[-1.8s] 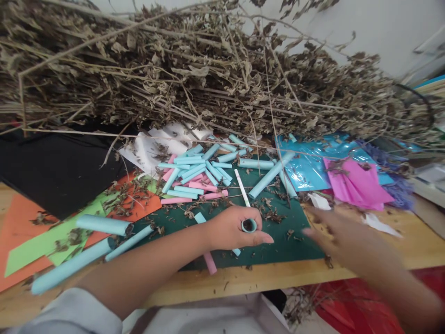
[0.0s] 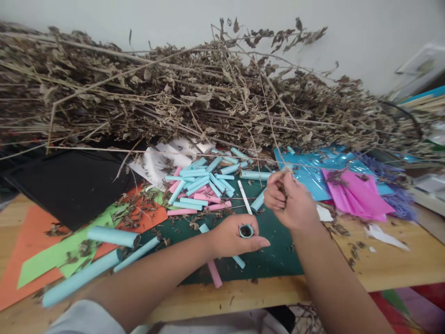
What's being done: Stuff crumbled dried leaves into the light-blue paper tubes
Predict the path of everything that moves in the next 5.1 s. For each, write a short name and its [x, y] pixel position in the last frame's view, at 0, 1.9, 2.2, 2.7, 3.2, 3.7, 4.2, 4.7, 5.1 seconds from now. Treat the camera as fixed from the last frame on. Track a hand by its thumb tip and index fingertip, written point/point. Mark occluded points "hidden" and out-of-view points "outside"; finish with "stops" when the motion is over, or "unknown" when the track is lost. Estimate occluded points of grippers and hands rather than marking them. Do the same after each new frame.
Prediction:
light-blue paper tube: [246, 231] hidden [250, 233] [251, 234] [250, 234] [250, 233] [248, 233] [253, 237] [254, 236]
pinch of crumbled dried leaves: [281, 188] [255, 231] [255, 232] [255, 234] [256, 231] [254, 232] [256, 233] stops
right hand: [285, 173]/[276, 187] [251, 234]/[246, 235] [265, 237]/[249, 231] [263, 241]/[254, 239] [256, 245]/[241, 239] [261, 240]/[251, 237] [262, 232]/[258, 229] [255, 234]/[238, 213] [246, 181]/[254, 187]

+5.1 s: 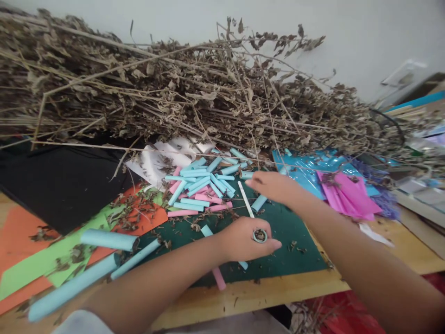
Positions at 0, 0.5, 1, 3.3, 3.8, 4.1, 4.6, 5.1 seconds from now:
light-blue paper tube: [259, 237] [258, 235] [258, 240] [254, 244] [261, 265] [262, 259] [261, 244] [260, 245]
thin white pen: [245, 199] [246, 186] [304, 226] hidden hidden hidden [322, 254] [277, 246]
left hand: [280, 246]/[266, 247] [273, 239]/[265, 249] [283, 260]/[265, 250] [271, 252]/[262, 254] [275, 271]/[261, 272] [277, 264]/[264, 267] [271, 256]/[267, 256] [271, 257]/[271, 259]
right hand: [249, 181]/[256, 187] [247, 171]/[246, 177] [421, 197]/[373, 241] unknown

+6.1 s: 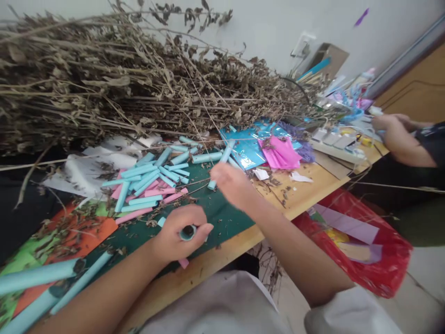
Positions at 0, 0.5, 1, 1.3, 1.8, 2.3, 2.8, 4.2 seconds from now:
light-blue paper tube: [187, 233] [187, 219] [189, 216] [191, 215] [196, 216] [194, 212] [192, 213] [197, 214]
pinch of crumbled dried leaves: hidden hidden [251, 176] [250, 176] [256, 172] [206, 204] [188, 210] [189, 212]
left hand: [207, 226]/[203, 234] [205, 216]/[198, 223] [207, 214]/[200, 220] [209, 212]/[202, 218] [215, 217]/[206, 222] [213, 216]/[205, 218] [207, 218]/[204, 217] [208, 218]/[210, 215]
right hand: [224, 174]/[221, 187] [255, 172]/[250, 167] [251, 176]/[249, 176] [253, 176]/[251, 177] [259, 171]/[260, 172] [211, 199]/[213, 200] [196, 211]/[193, 215] [192, 209]/[191, 215]

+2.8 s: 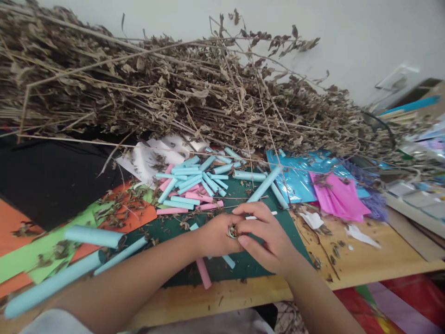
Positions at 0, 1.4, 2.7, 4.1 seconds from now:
thin white pen: [261, 215] [261, 215] [261, 215] [267, 230]
right hand: [243, 235]/[238, 238] [239, 231]/[237, 237] [240, 231]/[216, 217] [333, 219]/[314, 252]

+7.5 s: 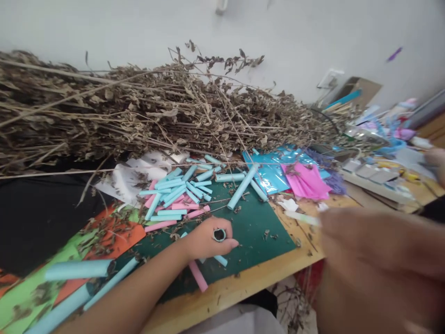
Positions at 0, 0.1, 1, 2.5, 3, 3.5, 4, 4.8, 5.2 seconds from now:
pinch of crumbled dried leaves: hidden hidden [300, 209] [216, 230] [217, 233] [217, 232] [214, 233] [216, 233] [217, 237]
left hand: [237, 244]/[227, 246] [238, 243]/[227, 245] [234, 236]/[225, 241] [228, 242]/[224, 239] [234, 246]/[227, 245] [234, 243]/[226, 243] [230, 244]/[230, 244] stops

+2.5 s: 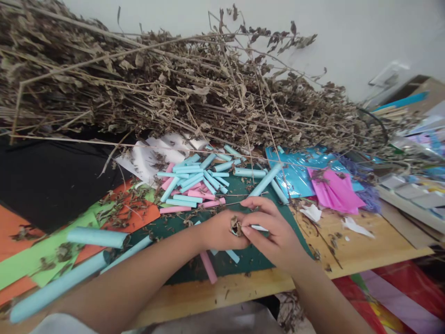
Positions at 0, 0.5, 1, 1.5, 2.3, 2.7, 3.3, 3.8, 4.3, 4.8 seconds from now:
light-blue paper tube: [236, 228] [238, 233] [241, 232] [240, 232] [239, 231] [241, 236] [241, 232] [239, 233] [238, 231] [246, 235]
left hand: [246, 241]/[242, 237] [252, 246]/[245, 244] [253, 243]/[243, 241] [248, 243]/[248, 242] [246, 243]/[243, 244] [247, 246]/[245, 243] [250, 243]/[242, 242] [252, 244]/[253, 243] [255, 246]/[254, 241] [257, 250]/[249, 248]
right hand: [248, 228]/[243, 231] [247, 227]/[231, 217] [250, 219]/[240, 223] [250, 224]/[237, 232] [249, 231]/[237, 236] [244, 226]/[220, 209] [248, 224]/[243, 228] [250, 239]/[230, 233] [248, 242]/[240, 239] [272, 226]/[261, 223]

